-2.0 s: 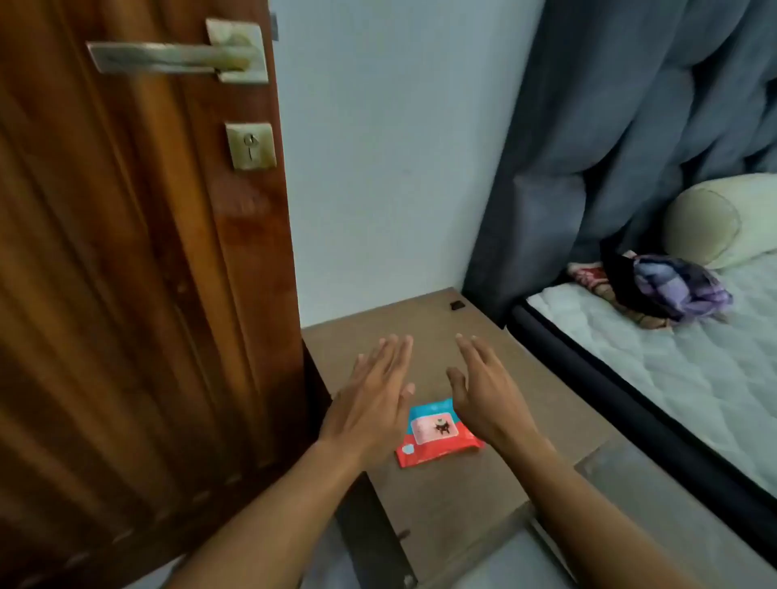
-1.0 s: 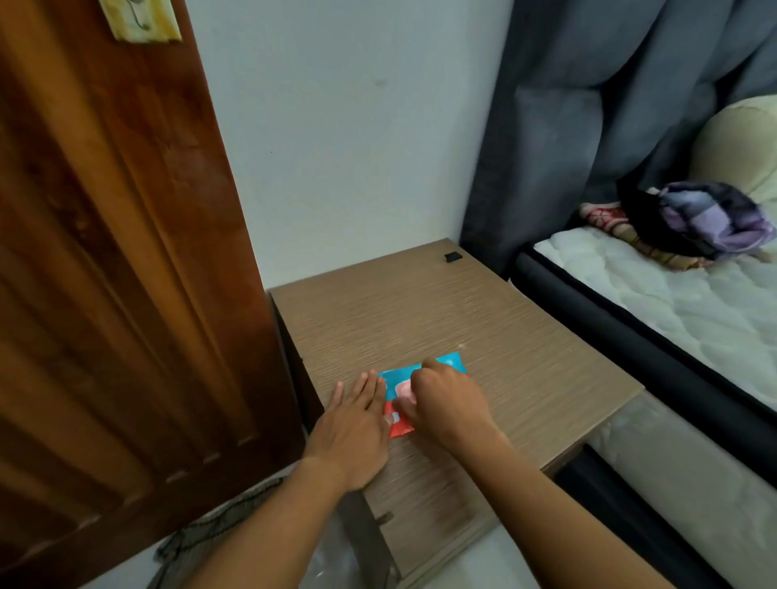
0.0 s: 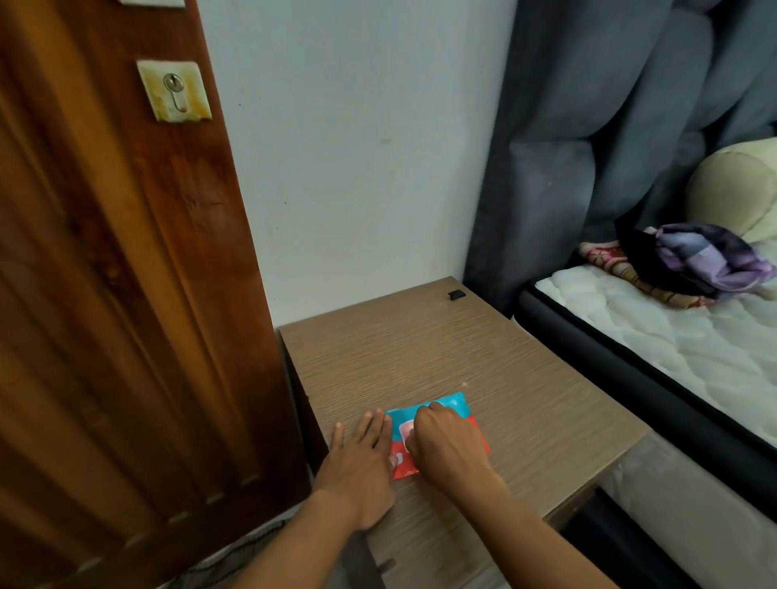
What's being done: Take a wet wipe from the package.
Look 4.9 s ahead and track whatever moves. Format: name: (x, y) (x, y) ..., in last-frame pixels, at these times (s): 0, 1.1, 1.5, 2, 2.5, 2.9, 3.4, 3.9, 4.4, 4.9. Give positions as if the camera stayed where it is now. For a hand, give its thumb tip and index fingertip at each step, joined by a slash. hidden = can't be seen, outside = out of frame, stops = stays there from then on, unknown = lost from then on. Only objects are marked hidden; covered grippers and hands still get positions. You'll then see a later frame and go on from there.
right hand: (411, 416)/(419, 420) (454, 422)/(464, 429) (466, 421)/(473, 429) (428, 424)/(430, 424) (422, 418)/(424, 419) (425, 417)/(431, 421) (420, 422)/(421, 422) (427, 421)/(419, 412) (426, 423)/(422, 422) (427, 414)/(417, 412)

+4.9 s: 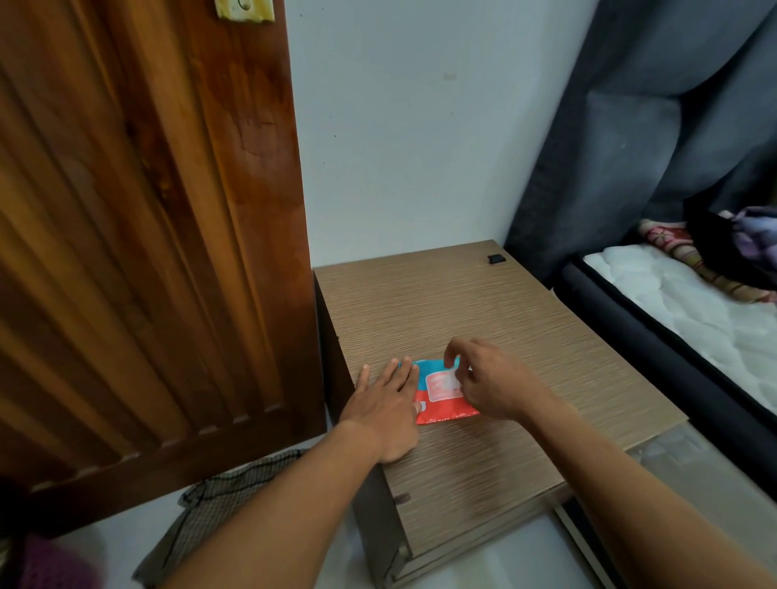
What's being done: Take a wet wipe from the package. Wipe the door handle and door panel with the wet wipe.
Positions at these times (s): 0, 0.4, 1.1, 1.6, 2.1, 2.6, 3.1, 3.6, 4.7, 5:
red and blue wet wipe package: (455, 389) (455, 389) (455, 387) (461, 383) (460, 390) (447, 389) (453, 392) (471, 411) hidden hidden
white wet wipe: hidden hidden (447, 363) (452, 346) (480, 356) (446, 362) (457, 373) (402, 214) outside outside
left hand: (418, 403)/(415, 359) (418, 404)/(415, 358) (419, 404)/(416, 359) (420, 404)/(418, 358) (421, 406)/(416, 359) (419, 399)/(415, 355) (421, 401)/(416, 368) (413, 239)/(402, 215) outside outside
right hand: (457, 368)/(446, 364) (442, 363)/(441, 366) (453, 334)/(450, 345) (481, 303)/(465, 314) (492, 312)/(489, 317) (437, 379)/(452, 372) (464, 347)/(450, 346) (430, 158)/(418, 146) outside outside

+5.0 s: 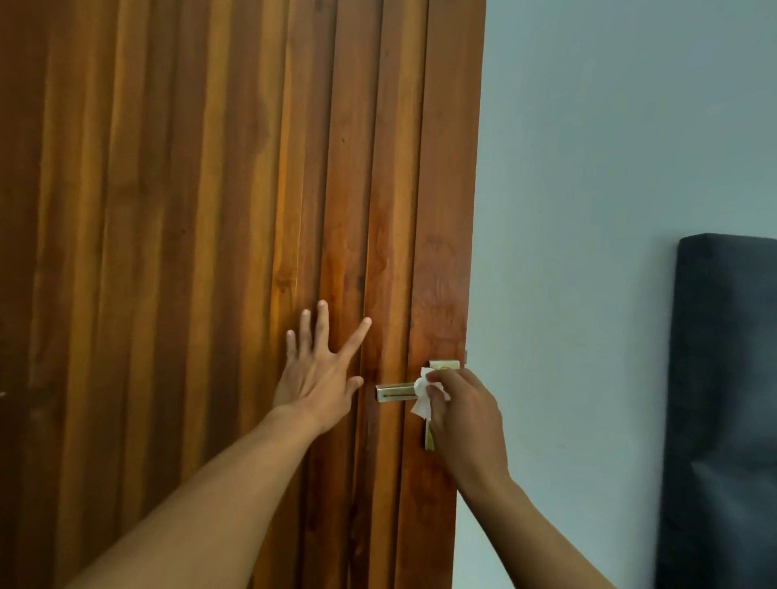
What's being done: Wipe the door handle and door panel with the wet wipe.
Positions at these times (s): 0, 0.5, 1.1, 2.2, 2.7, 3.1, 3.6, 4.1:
white wet wipe: (424, 392) (377, 392) (377, 388) (403, 385) (440, 381) (458, 386) (454, 374) (461, 381)
left hand: (359, 373)/(363, 310) (360, 379)/(372, 322) stops
right hand: (422, 390)/(424, 374) (386, 439)/(382, 396) (386, 441)/(384, 401) (425, 433)/(415, 394) (463, 423)/(451, 389) (465, 390)/(458, 375) (463, 374)/(453, 369) (464, 378)/(456, 373)

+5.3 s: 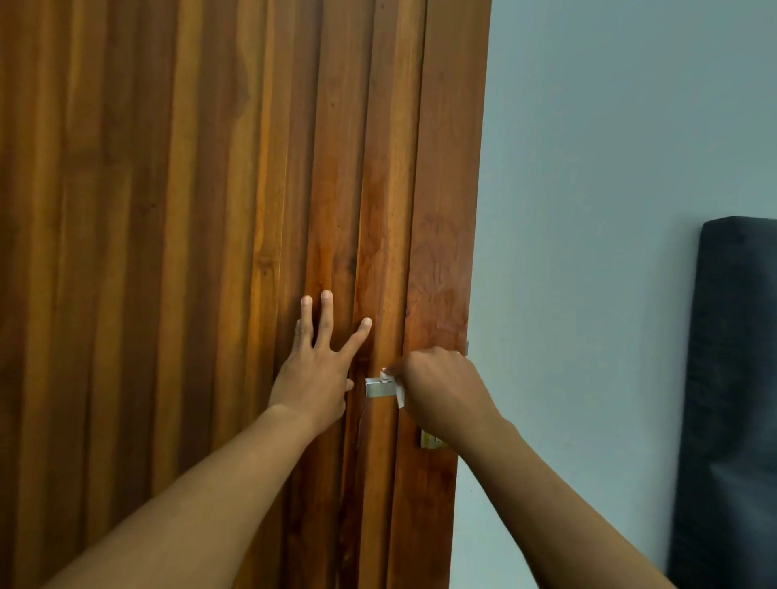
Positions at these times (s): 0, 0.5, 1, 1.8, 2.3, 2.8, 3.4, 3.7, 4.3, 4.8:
white wet wipe: (395, 387) (424, 390) (440, 362) (427, 365) (438, 355) (458, 355) (450, 394) (429, 401) (435, 401) (459, 386)
right hand: (394, 383)/(386, 363) (418, 388)/(399, 367) (453, 358)/(451, 362) (424, 356)/(428, 352) (439, 351)/(435, 349) (455, 367)/(451, 358) (451, 383)/(449, 375) (438, 385)/(438, 386) (445, 393)/(438, 389) (465, 383)/(463, 375)

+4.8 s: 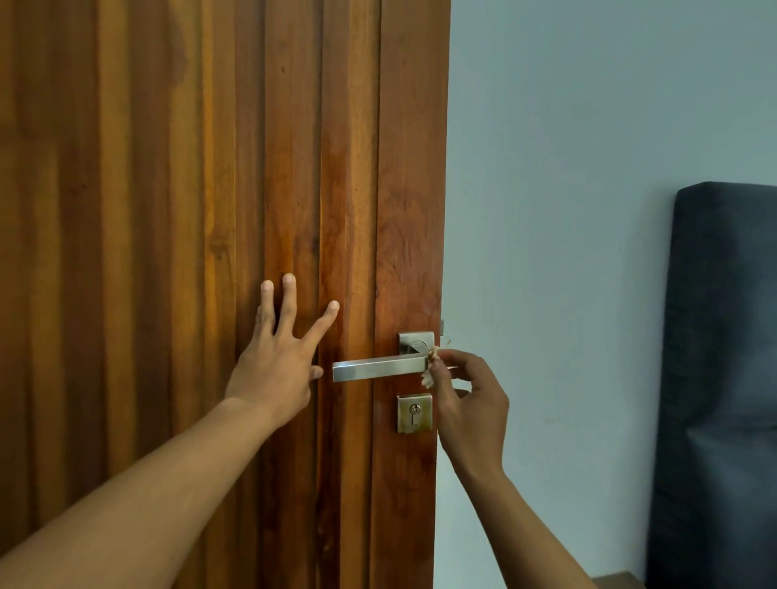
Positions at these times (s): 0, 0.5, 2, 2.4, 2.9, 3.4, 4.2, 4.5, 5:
white wet wipe: (431, 367) (443, 367) (435, 292) (435, 209) (399, 159) (431, 188) (379, 224) (423, 212) (435, 238)
right hand: (437, 363)/(435, 354) (437, 386)/(437, 360) (430, 288)/(431, 281) (437, 208)/(434, 204) (402, 181)/(394, 167) (432, 204)/(428, 189) (388, 256)/(381, 227) (426, 232)/(422, 216) (441, 255)/(433, 243)

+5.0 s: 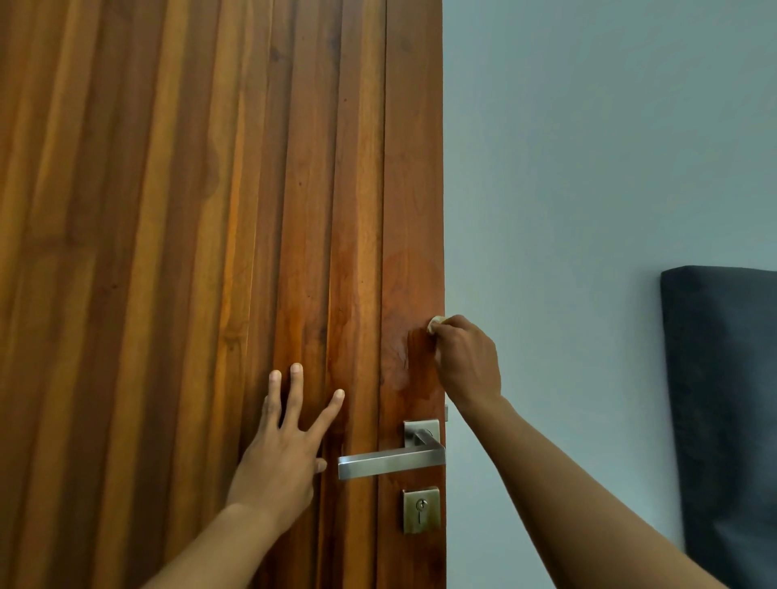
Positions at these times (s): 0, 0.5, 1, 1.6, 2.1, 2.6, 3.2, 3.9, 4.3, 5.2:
white wet wipe: (436, 324) (382, 337) (439, 329) (386, 350) (433, 349) (405, 361) (409, 392) (391, 400) (396, 423) (410, 391)
right hand: (442, 341)/(434, 329) (389, 369)/(381, 345) (443, 351)/(437, 333) (393, 382)/(387, 358) (441, 365)/(429, 351) (406, 369)/(399, 363) (427, 400)/(414, 392) (397, 416)/(392, 397) (400, 416)/(396, 410) (421, 392)/(417, 390)

